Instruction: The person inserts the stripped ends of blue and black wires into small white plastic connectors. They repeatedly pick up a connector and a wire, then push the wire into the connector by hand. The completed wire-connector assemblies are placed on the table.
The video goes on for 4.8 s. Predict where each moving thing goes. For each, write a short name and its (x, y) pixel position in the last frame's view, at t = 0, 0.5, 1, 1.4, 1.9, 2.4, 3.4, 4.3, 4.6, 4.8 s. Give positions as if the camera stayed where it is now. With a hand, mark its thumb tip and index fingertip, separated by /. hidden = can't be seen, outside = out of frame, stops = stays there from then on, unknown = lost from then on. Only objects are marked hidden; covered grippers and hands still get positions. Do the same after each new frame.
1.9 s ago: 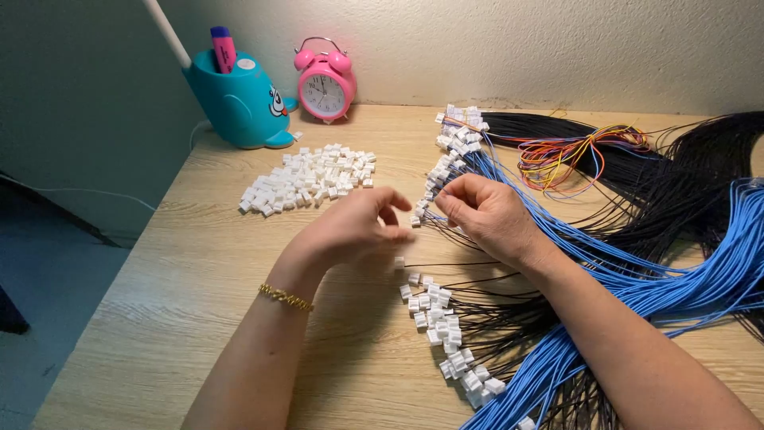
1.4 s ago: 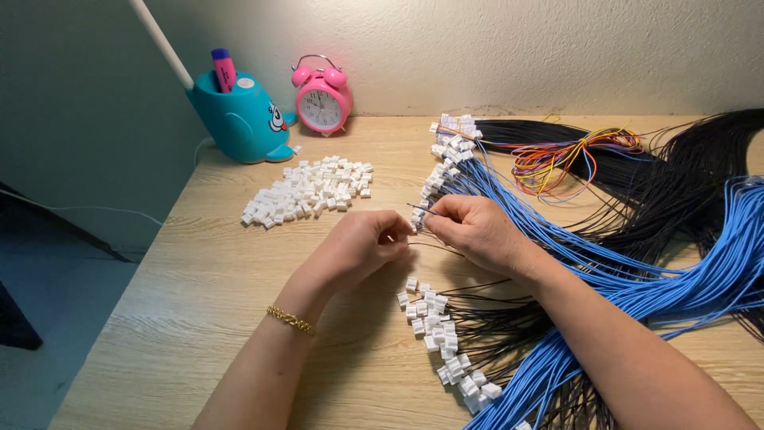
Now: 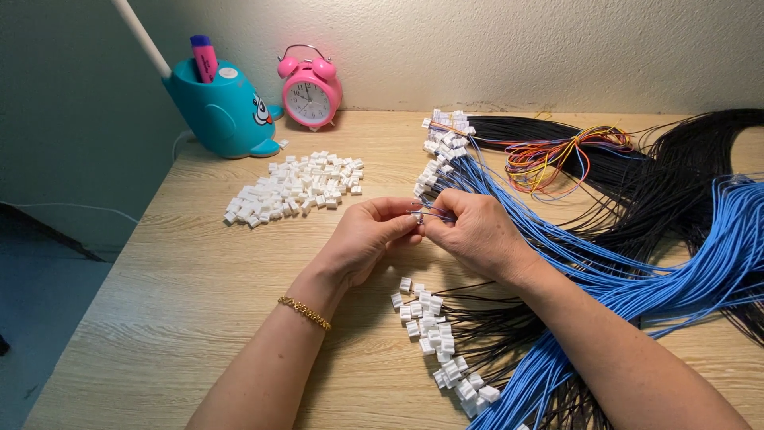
white connector with black wire: (417, 216) (415, 212) (416, 213) (411, 210) (411, 216) (406, 236) (406, 236) hidden hidden hidden
white connector with black wire: hidden hidden hidden hidden hidden hidden (402, 288) (409, 247) (411, 236) (416, 236)
blue wire: (432, 214) (428, 209) (427, 211) (424, 222) (425, 227) (424, 240) (424, 240) hidden hidden hidden
blue wire: hidden hidden hidden hidden (425, 199) (426, 202) (429, 270) (437, 241) stops
left hand: (416, 216)/(419, 204) (415, 214)/(419, 200) (416, 215)/(419, 200) (413, 212)/(410, 200) (412, 196)/(412, 197) (409, 292)/(415, 265) (398, 320)/(398, 286) (396, 255)/(399, 247) (413, 244)/(415, 233) (415, 239)/(421, 229)
right hand: (428, 221)/(436, 224) (426, 218)/(429, 220) (425, 217)/(427, 220) (429, 199)/(427, 200) (426, 201)/(423, 199) (430, 215)/(427, 220) (428, 278)/(429, 283) (436, 255)/(431, 268) (442, 246)/(442, 250) (438, 245)/(440, 245)

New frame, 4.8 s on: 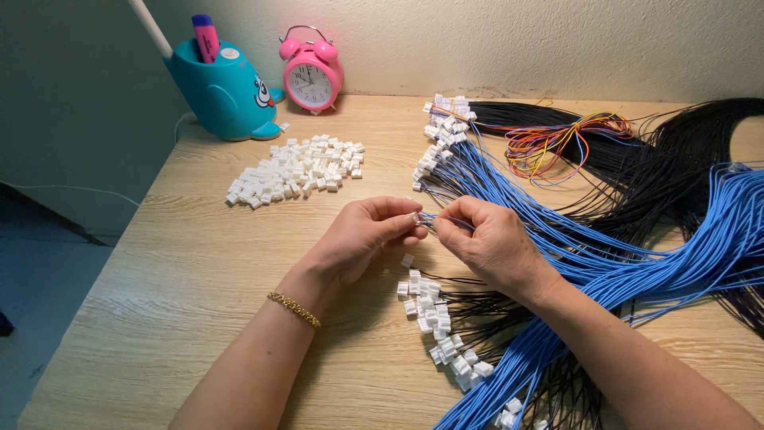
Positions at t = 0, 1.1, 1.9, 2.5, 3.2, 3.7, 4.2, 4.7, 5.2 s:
white connector with black wire: (415, 217) (426, 222) (400, 211) hidden hidden hidden hidden hidden hidden
white connector with black wire: (407, 260) (407, 260) (404, 257) (419, 236) (419, 230) (423, 233) (427, 228) (405, 198) (406, 200)
white connector with black wire: hidden hidden hidden hidden hidden hidden hidden (414, 273) (427, 236)
blue wire: hidden hidden hidden (439, 224) (438, 234) (447, 238) (442, 227) (428, 212) (431, 209)
left hand: (414, 220)/(420, 210) (423, 223)/(429, 209) (404, 267)/(412, 254) (423, 244)/(425, 230) (422, 237)/(423, 223) (423, 238)/(425, 224) (428, 233)/(432, 219) (410, 213)/(404, 189) (429, 220)/(438, 219)
right hand: (436, 225)/(439, 226) (438, 229)/(435, 229) (439, 225)/(432, 230) (447, 231)/(445, 233) (444, 237)/(447, 238) (440, 239)/(443, 241) (444, 229)/(446, 230) (446, 283)/(454, 278) (448, 252)/(460, 256)

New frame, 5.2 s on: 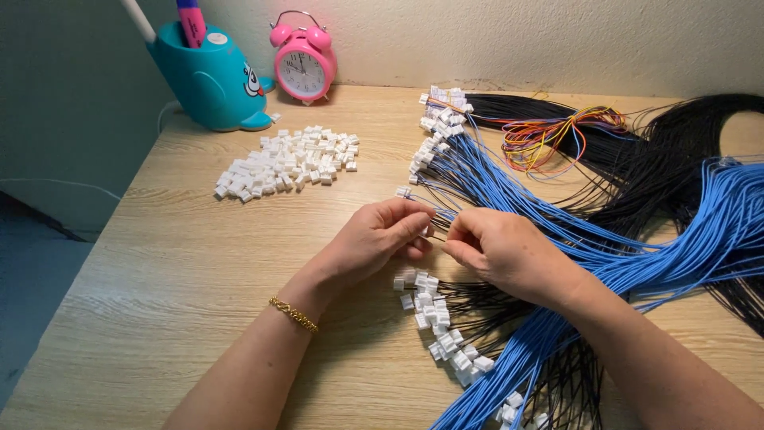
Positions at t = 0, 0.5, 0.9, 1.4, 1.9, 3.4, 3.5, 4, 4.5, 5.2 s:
white connector with black wire: (426, 231) hidden hidden hidden hidden (421, 220) (421, 220) (423, 219) (423, 221) (425, 210)
small bunch of blue wires: hidden outside (460, 424) (465, 339) (452, 200) (461, 207) (461, 208) (459, 209) (458, 209) (440, 205)
left hand: (428, 214)/(437, 213) (431, 230)/(436, 228) (432, 231)/(435, 234) (431, 228)/(437, 229) (422, 219)/(428, 202) (417, 218)/(426, 199) (416, 219)/(426, 198) (418, 220)/(425, 198) (418, 220)/(426, 199) (417, 211)/(423, 198)
right hand: (447, 246)/(459, 250) (479, 390)/(476, 384) outside/(465, 418) (477, 344)/(485, 352) (446, 215)/(449, 218) (440, 222)/(444, 223) (440, 222)/(445, 224) (438, 226)/(443, 226) (438, 226)/(443, 225) (440, 210)/(436, 217)

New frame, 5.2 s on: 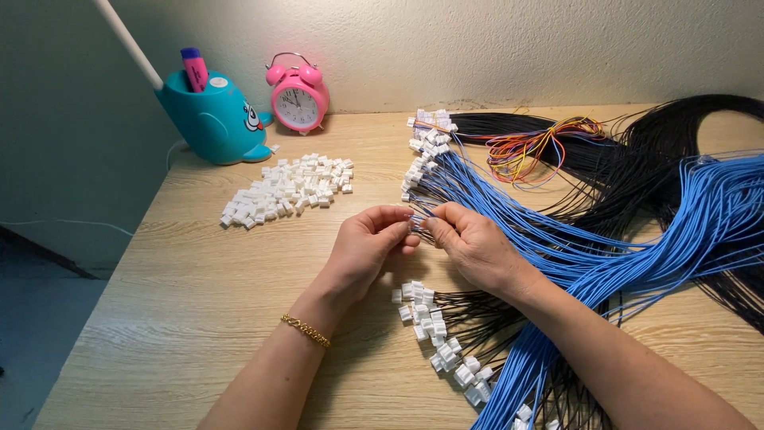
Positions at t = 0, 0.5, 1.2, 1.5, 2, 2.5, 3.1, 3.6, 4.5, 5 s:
white connector with black wire: (415, 223) (412, 218) (395, 226) (395, 226) (395, 226) hidden hidden hidden hidden hidden
white connector with black wire: hidden hidden hidden hidden (404, 245) hidden hidden (417, 236) (423, 238) (414, 230)
small bunch of blue wires: (429, 217) (431, 215) (458, 209) (460, 213) (451, 225) (431, 248) (442, 238) (454, 224) (437, 228) (417, 257)
left hand: (408, 225)/(413, 213) (410, 218)/(410, 207) (432, 298)/(434, 273) (429, 305)/(427, 289) (429, 322)/(433, 319) (400, 298)/(408, 281) (425, 284)/(426, 274) (418, 240)/(422, 235) (419, 240)/(425, 236) (415, 229)/(414, 225)
right hand: (429, 223)/(426, 229) (435, 218)/(432, 222) (442, 223)/(442, 224) (442, 224)/(442, 227) (436, 234)/(436, 241) (424, 259)/(425, 278) (433, 249)/(438, 265) (438, 239)/(440, 240) (431, 243)/(435, 245) (416, 273)/(422, 276)

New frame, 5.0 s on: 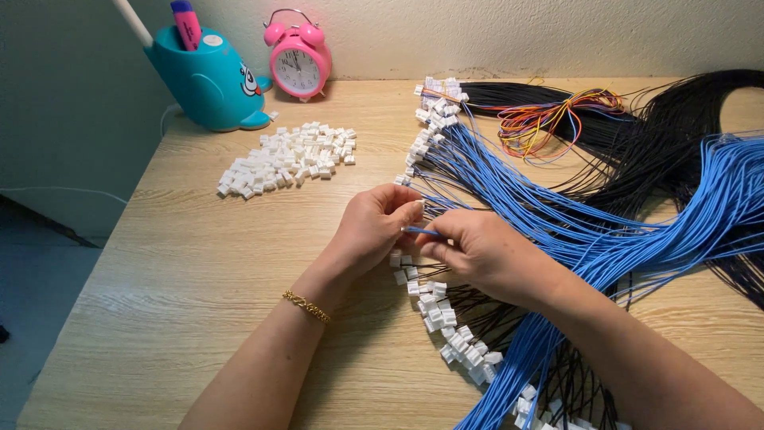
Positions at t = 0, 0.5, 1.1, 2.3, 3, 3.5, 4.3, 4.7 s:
small bunch of blue wires: (423, 232) (425, 244) (443, 214) (438, 199) (450, 201) (457, 201) (460, 200) (453, 201)
left hand: (420, 203)/(419, 200) (417, 204)/(423, 203) (418, 200)/(428, 207) (421, 198)/(430, 191) (429, 219)/(428, 209) (433, 217)/(435, 204) (426, 207)/(423, 187) (425, 206)/(418, 191)
right hand: (422, 249)/(428, 252) (432, 267)/(447, 265) (436, 238)/(450, 243) (448, 199)/(443, 214) (438, 213)/(438, 216) (439, 211)/(447, 212) stops

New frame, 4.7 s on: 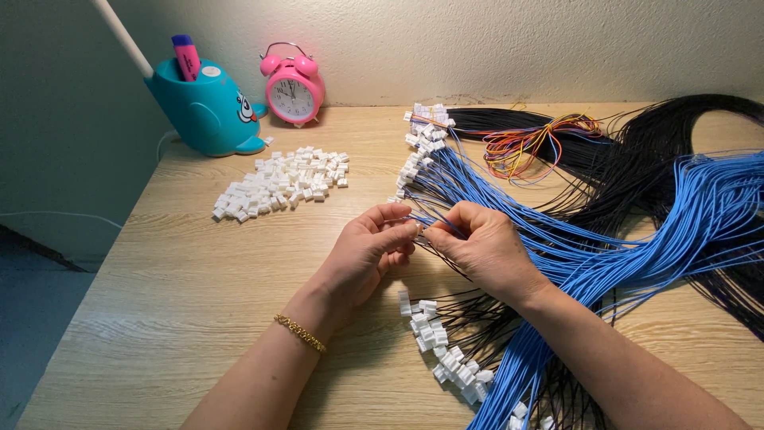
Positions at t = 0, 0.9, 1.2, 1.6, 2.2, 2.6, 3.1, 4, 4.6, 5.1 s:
white connector with black wire: hidden (425, 228) (415, 223) (414, 224) (420, 227) (418, 227) (419, 228) (425, 233) (411, 220) (403, 227)
small bunch of blue wires: (442, 221) (446, 214) (441, 220) (447, 221) (450, 221) (449, 221) (450, 221) (443, 224) (437, 198) (424, 227)
left hand: (415, 226)/(408, 211) (429, 229)/(432, 224) (414, 224)/(417, 212) (414, 224)/(420, 215) (417, 227)/(422, 215) (417, 227)/(421, 216) (418, 228)/(423, 218) (423, 232)/(426, 223) (410, 216)/(415, 208) (389, 203)/(394, 195)
right hand: (430, 236)/(437, 234) (427, 226)/(433, 227) (435, 233)/(437, 234) (437, 236)/(439, 238) (439, 236)/(442, 239) (438, 237)/(441, 238) (437, 237)/(444, 239) (433, 238)/(439, 240) (435, 202)/(423, 205) (406, 239)/(408, 240)

